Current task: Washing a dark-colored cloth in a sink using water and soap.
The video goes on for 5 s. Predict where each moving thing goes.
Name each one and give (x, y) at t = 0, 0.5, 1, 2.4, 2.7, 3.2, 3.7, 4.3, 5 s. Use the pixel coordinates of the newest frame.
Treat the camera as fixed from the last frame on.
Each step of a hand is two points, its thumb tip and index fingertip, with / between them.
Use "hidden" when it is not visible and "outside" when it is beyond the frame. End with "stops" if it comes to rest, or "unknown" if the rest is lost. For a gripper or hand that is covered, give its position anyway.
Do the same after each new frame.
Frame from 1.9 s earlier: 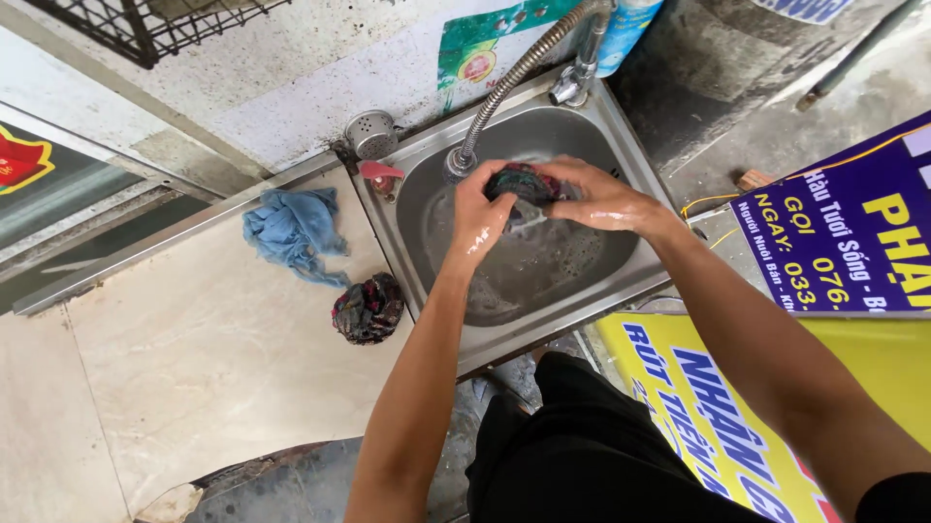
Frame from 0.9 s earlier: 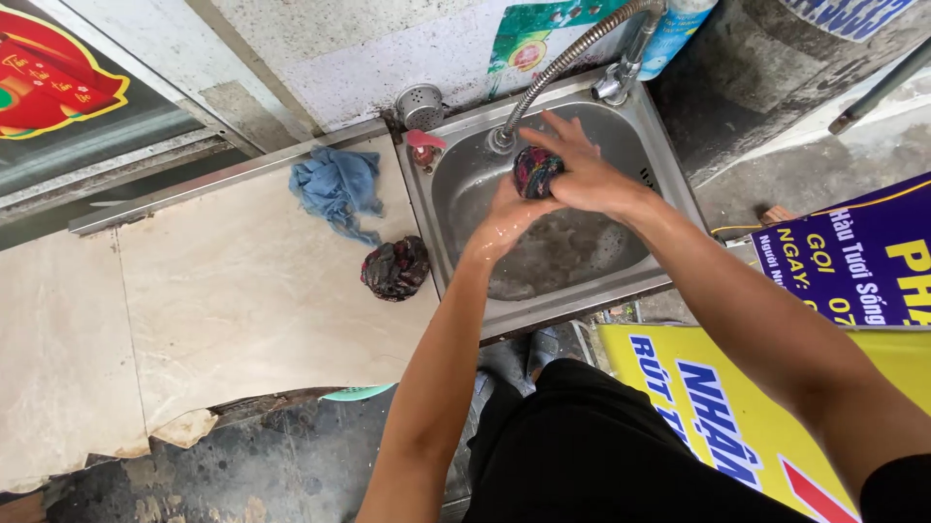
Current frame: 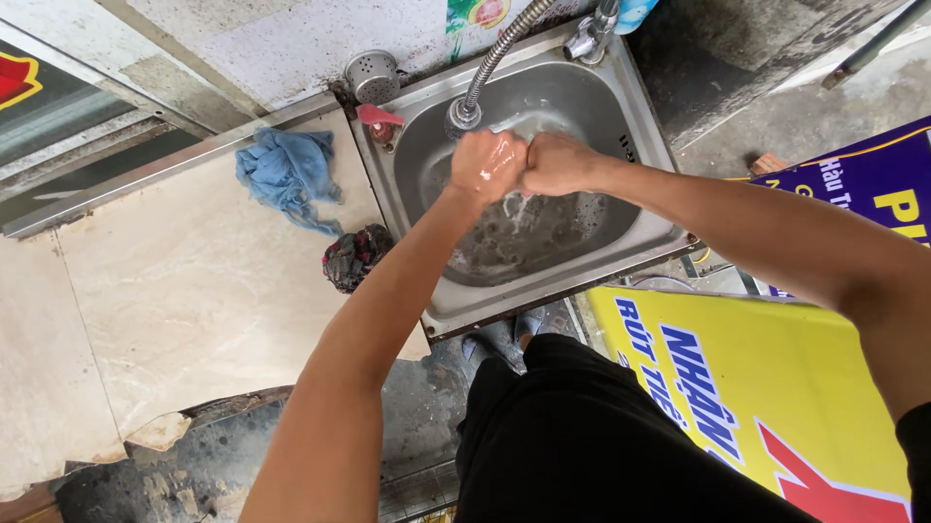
dark patterned cloth: (527, 163) (531, 144) (536, 161) (282, 291) stops
dark cloth with red checks: (354, 257) (354, 257) (354, 257) (381, 255) (509, 188) (536, 175) (570, 138) (556, 95) (537, 216)
left hand: (510, 165)/(506, 156) (530, 181)/(514, 180) (515, 160)/(511, 151) (353, 253)/(321, 203) (473, 134)/(504, 127) (567, 109)/(544, 104) (543, 86)/(523, 77) (491, 141)/(487, 133) (527, 199)/(527, 197)
right hand: (538, 180)/(542, 179) (552, 169)/(509, 121) (553, 175)/(565, 173) (413, 193)/(401, 180) (518, 170)/(500, 92) (588, 142)/(574, 110) (580, 88)/(568, 82) (630, 71)/(619, 67) (540, 200)/(528, 206)

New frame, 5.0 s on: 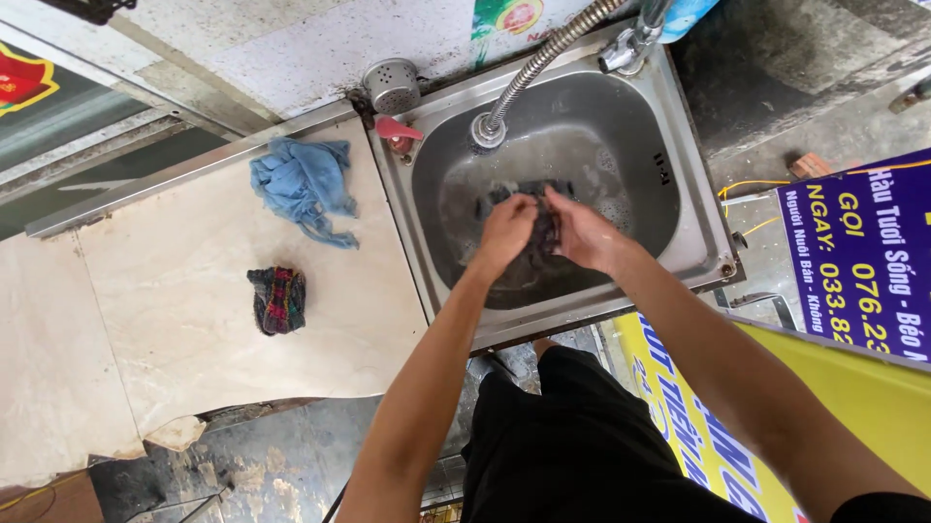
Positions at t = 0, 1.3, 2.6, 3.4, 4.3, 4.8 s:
dark cloth with red checks: (540, 225) (519, 217) (525, 196) (520, 154) (550, 161) (593, 148)
left hand: (531, 206)/(533, 202) (532, 206)/(541, 204) (516, 175)/(529, 176) (460, 171)/(491, 171) (537, 169)/(540, 146) (588, 175)/(629, 64)
right hand: (545, 207)/(533, 212) (539, 184)/(545, 192) (511, 230)/(529, 234) (560, 108)/(569, 131) (603, 168)/(555, 136) (525, 192)/(541, 156)

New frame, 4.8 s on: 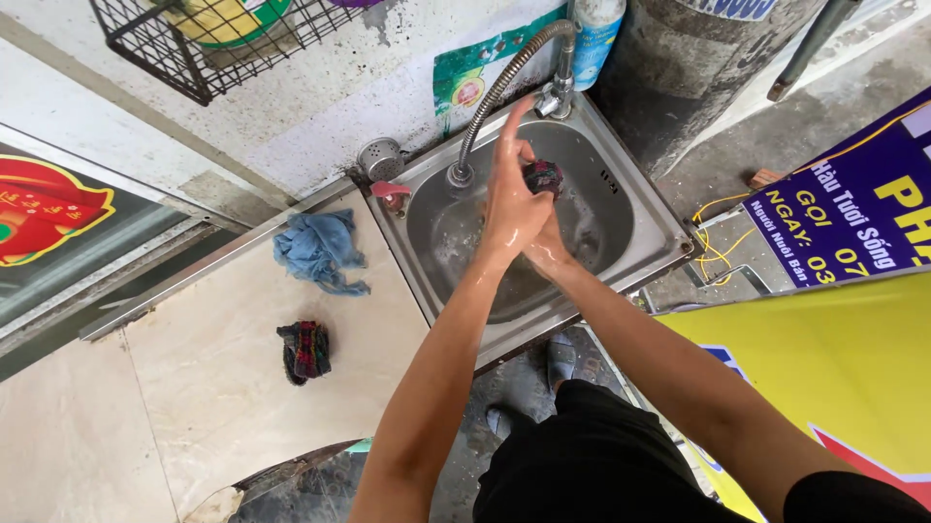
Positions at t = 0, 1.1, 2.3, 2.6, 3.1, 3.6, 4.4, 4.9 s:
dark cloth with red checks: (541, 177) (495, 236) (505, 216) (511, 212) (510, 226) (334, 304) (323, 342) (320, 346)
left hand: (538, 192)/(540, 107) (493, 231)/(493, 220) (511, 231)/(506, 232) (502, 212)/(496, 212) (494, 221)/(489, 219) (336, 321)/(317, 297) (336, 363)/(283, 344) (331, 363)/(281, 343)
right hand: (500, 225)/(506, 195) (506, 262)/(528, 261) (532, 209)/(513, 193) (523, 236)/(533, 238) (510, 253)/(510, 255) (526, 265)/(504, 248) (487, 141)/(490, 129) (518, 245)/(516, 233)

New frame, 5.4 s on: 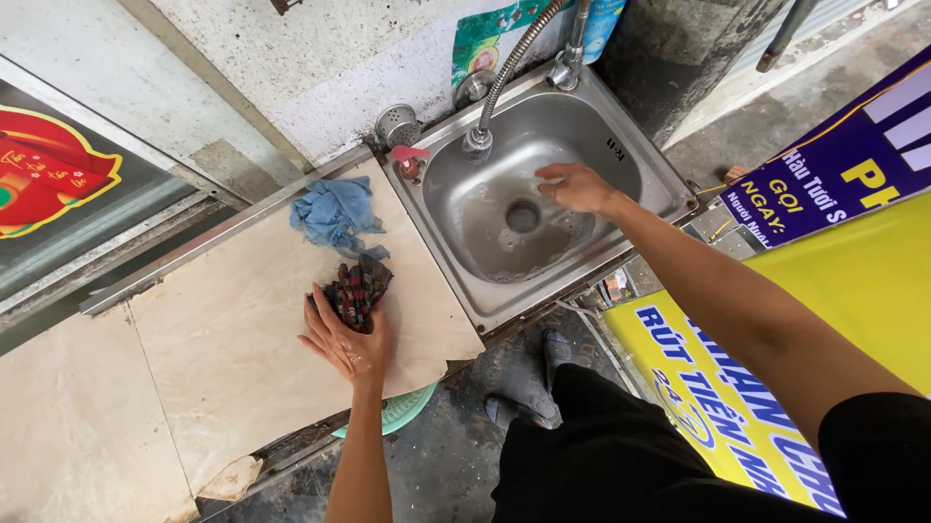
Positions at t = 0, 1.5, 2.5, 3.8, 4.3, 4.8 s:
flexible metal faucet hose with spray head: (514, 61) (523, 57) (566, 71) (549, 92) (559, 76) (535, 97)
chrome faucet lever handle: (561, 74) (556, 56) (543, 67) stops
left hand: (371, 312)/(311, 286) (511, 138)/(499, 129) (528, 189)/(531, 196) (491, 189)/(500, 188) (493, 195)/(490, 202) (441, 205)/(421, 172)
right hand: (540, 191)/(535, 173) (540, 99)/(535, 58) (537, 155)/(527, 149) (520, 192)/(504, 186) (547, 144)/(544, 130) (506, 172)/(492, 168)

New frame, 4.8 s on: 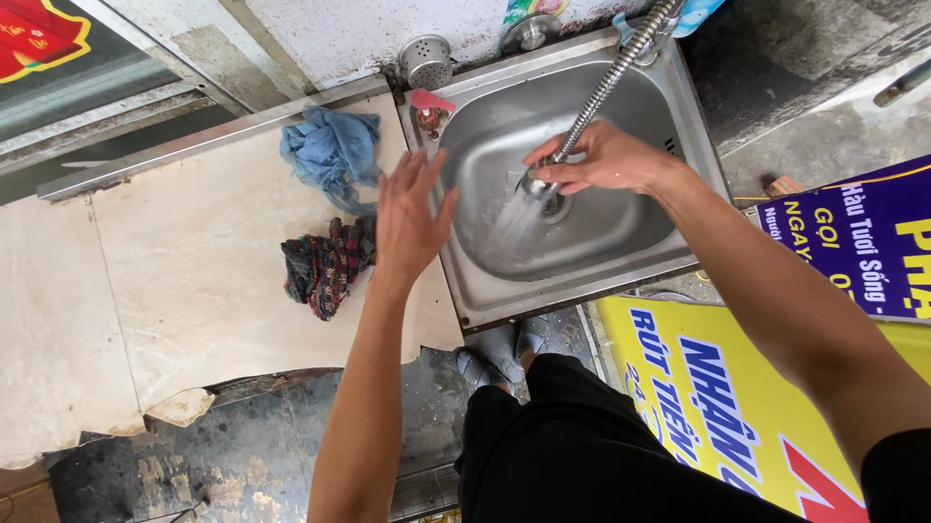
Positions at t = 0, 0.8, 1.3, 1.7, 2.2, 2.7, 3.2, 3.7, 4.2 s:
dark patterned cloth: (300, 269) (324, 269) (325, 267) (328, 272) (505, 177) (480, 223) stops
dark cloth with red checks: (337, 264) (356, 256) (352, 253) (352, 257) (513, 170) (490, 214) stops
round metal drain stopper: (531, 35) (531, 41) (564, 180) (540, 211) hidden hidden hidden hidden hidden
left hand: (454, 194)/(440, 149) (380, 268)/(317, 236) (375, 266)/(313, 239) (372, 267)/(316, 241) (546, 187)/(502, 167) (304, 281)/(292, 265) (136, 338)/(99, 321) (135, 369)/(103, 364) (473, 263)/(467, 219)
right hand: (541, 176)/(526, 163) (535, 75)/(529, 21) (560, 169)/(563, 165) (543, 210)/(550, 202) (550, 185)/(540, 191) (540, 196)/(533, 203) (350, 292)/(339, 268) (315, 351)/(301, 307) (515, 241)/(521, 233)

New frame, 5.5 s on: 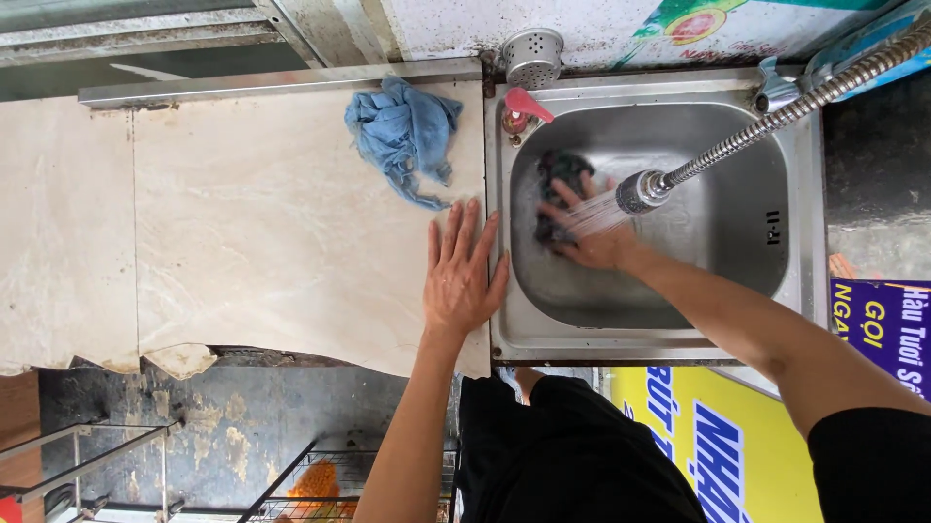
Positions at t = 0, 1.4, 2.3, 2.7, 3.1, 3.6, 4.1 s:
dark patterned cloth: (560, 196) (552, 227) (551, 230) (535, 209) (591, 237) (641, 248) (606, 256)
dark cloth with red checks: (563, 192) (576, 243) (565, 237) (540, 209) (607, 248) (676, 231) (702, 232)
flexible metal faucet hose with spray head: (756, 131) (756, 131) (756, 131) (756, 131) (756, 131) (742, 100) (759, 75)
left hand: (505, 258)/(493, 212) (497, 258)/(485, 210) (496, 259)/(482, 211) (495, 260)/(482, 211) (495, 264)/(482, 216) (681, 186)/(676, 144) (706, 150)/(696, 128)
right hand: (548, 257)/(534, 216) (555, 190)/(556, 191) (558, 190)/(574, 173) (540, 246)/(528, 205) (604, 233)/(609, 223) (688, 190)/(677, 198) (710, 205)/(693, 192)

